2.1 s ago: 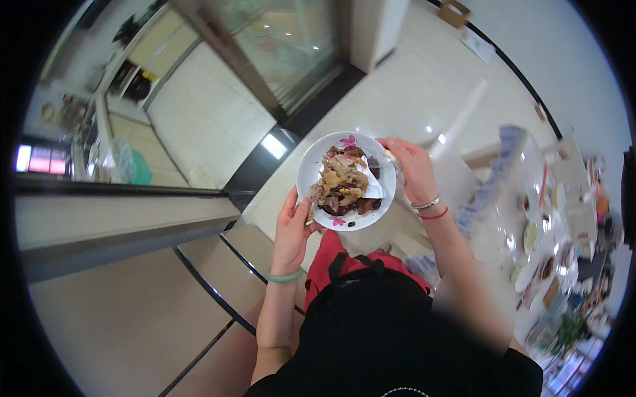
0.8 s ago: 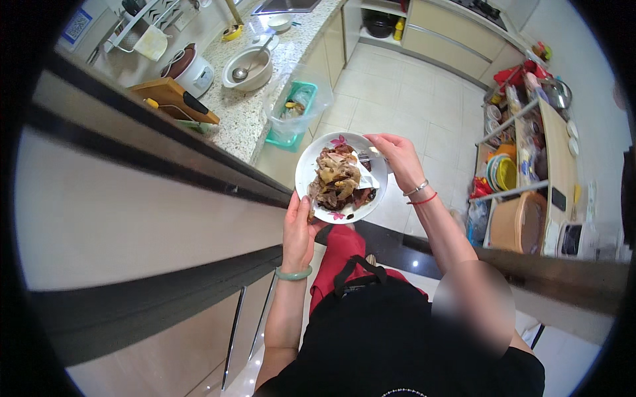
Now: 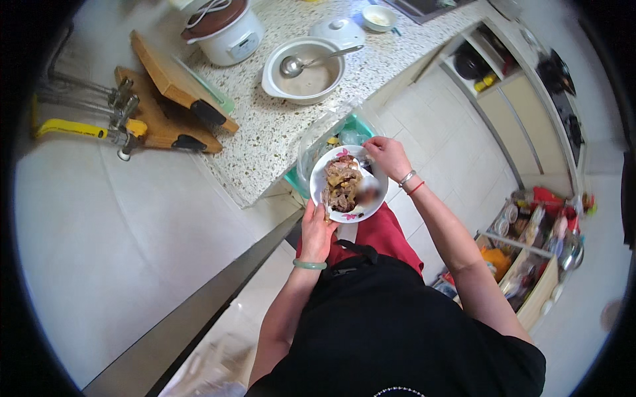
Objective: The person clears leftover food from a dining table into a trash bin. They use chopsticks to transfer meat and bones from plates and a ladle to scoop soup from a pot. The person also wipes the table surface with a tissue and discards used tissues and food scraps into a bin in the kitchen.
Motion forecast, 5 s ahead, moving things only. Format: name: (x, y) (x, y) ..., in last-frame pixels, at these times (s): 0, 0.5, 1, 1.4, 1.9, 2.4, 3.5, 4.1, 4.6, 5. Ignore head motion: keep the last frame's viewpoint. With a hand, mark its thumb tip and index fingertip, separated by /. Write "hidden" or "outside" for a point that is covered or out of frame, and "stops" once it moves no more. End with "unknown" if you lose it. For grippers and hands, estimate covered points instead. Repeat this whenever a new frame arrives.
white plate with pink flowers: (349, 184) (369, 235) (366, 228) (370, 233) (367, 242) (366, 248) (345, 254) (352, 260) (356, 250) (421, 162)
pile of meat scraps and bones: (342, 183) (367, 238) (358, 220) (357, 216) (351, 204) (351, 211) stops
crumpled white tissue: (367, 155) (364, 207) (368, 208) (366, 212) (363, 201) (345, 228) (360, 262) (341, 252) hidden hidden
left hand: (320, 203)/(322, 190) (353, 257)/(350, 245) (353, 245)/(342, 239) (355, 249)/(344, 240) (355, 259)/(340, 250) (356, 264)/(337, 255) (347, 277)/(320, 267) (350, 283)/(324, 271) (347, 288)/(327, 270) (410, 193)/(390, 173)
right hand: (367, 144)/(366, 145) (364, 201)/(367, 200) (368, 203)/(366, 198) (372, 213)/(369, 209) (369, 204)/(368, 205) (354, 225)/(350, 224) (364, 258)/(361, 257) (351, 251)/(347, 249) (379, 209)/(377, 213) (450, 139)/(442, 139)

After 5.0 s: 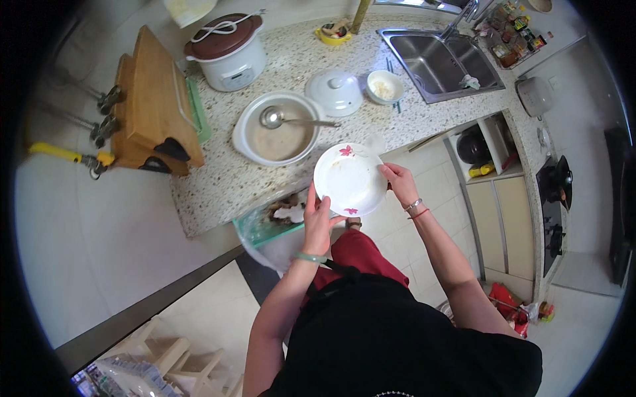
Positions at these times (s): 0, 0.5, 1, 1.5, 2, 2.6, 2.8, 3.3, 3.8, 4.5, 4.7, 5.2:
white plate with pink flowers: (350, 180) (369, 144) (371, 134) (376, 119) (376, 111) stops
small white bowl with blue rim: (384, 87) (384, 87) (382, 87) (386, 75) (393, 90) (291, 224) (281, 234) (280, 237) (280, 232) (275, 230) (280, 227) (272, 230)
leftover white rice: (384, 90) (384, 90) (381, 91) (385, 80) (387, 95) (295, 227) (287, 237) (286, 244) (284, 242) (281, 240) (278, 236) (271, 223)
left hand: (329, 197)/(318, 179) (354, 159)/(342, 147) (357, 153)/(343, 143) (361, 136)/(350, 129) (389, 129)/(366, 118) (283, 246)/(282, 236) (274, 250)/(273, 244) (269, 245)/(270, 242) (267, 241)/(261, 235) (258, 242)/(268, 237) (261, 239)/(265, 233) (268, 238)/(252, 232)
right hand: (381, 166)/(377, 167) (389, 131)/(387, 136) (392, 106)/(386, 110) (397, 90)/(392, 96) (410, 106)/(403, 110) (310, 200)/(310, 201) (289, 198)/(287, 191) (281, 200)/(277, 196) (280, 254)/(273, 248) (276, 234)/(276, 231) (271, 243)/(268, 239) (277, 244)/(276, 241)

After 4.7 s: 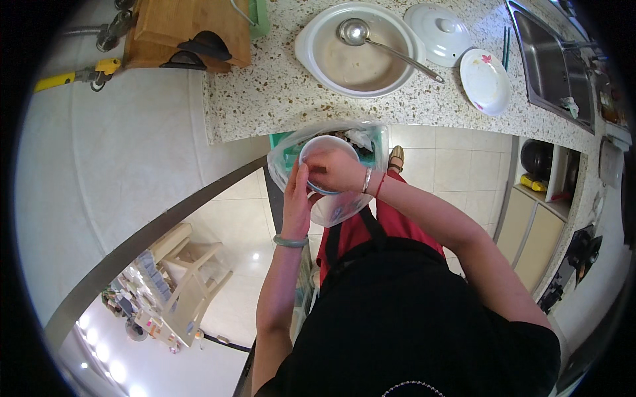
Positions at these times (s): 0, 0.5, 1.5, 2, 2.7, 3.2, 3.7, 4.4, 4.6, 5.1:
small white bowl with blue rim: (329, 164) (317, 163) (316, 164) (311, 162) (309, 168) (308, 168) (315, 170) (308, 168) stops
leftover white rice: (321, 170) (317, 151) (323, 175) (332, 155) stops
left hand: (301, 168)/(307, 159) (309, 168)/(291, 153) (311, 171)/(290, 154) (307, 171)/(286, 154) (302, 177)/(282, 158) (298, 177)/(281, 159) (294, 177)/(285, 158) stops
right hand: (310, 174)/(308, 169) (316, 176)/(315, 172) (322, 165)/(317, 159) (316, 186)/(312, 178) (326, 173)/(323, 171) (323, 175)/(317, 172) (314, 191)/(310, 188) (324, 167)/(316, 163) (322, 175)/(318, 171) (328, 174)/(325, 169)

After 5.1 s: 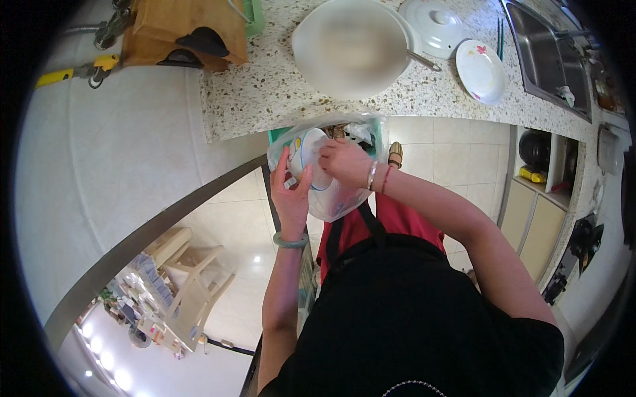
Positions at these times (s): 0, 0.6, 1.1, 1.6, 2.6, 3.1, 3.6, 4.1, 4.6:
small white bowl with blue rim: (310, 159) (306, 159) (303, 160) (309, 165) (479, 83) (477, 72) (491, 71) stops
left hand: (310, 169)/(288, 148) (311, 170)/(286, 149) (308, 170)/(284, 149) (294, 178)/(279, 162) (466, 85)/(455, 71) (463, 74)/(452, 61) (420, 115)/(413, 100) (368, 139)/(354, 124) (370, 127)/(361, 113)
right hand: (329, 167)/(326, 162) (327, 163)/(322, 156) (336, 156)/(326, 152) (344, 144)/(343, 137) (499, 81)/(497, 87) (496, 70)/(495, 75) (447, 101)/(433, 86) (352, 113)/(342, 121) (359, 111)/(349, 114)

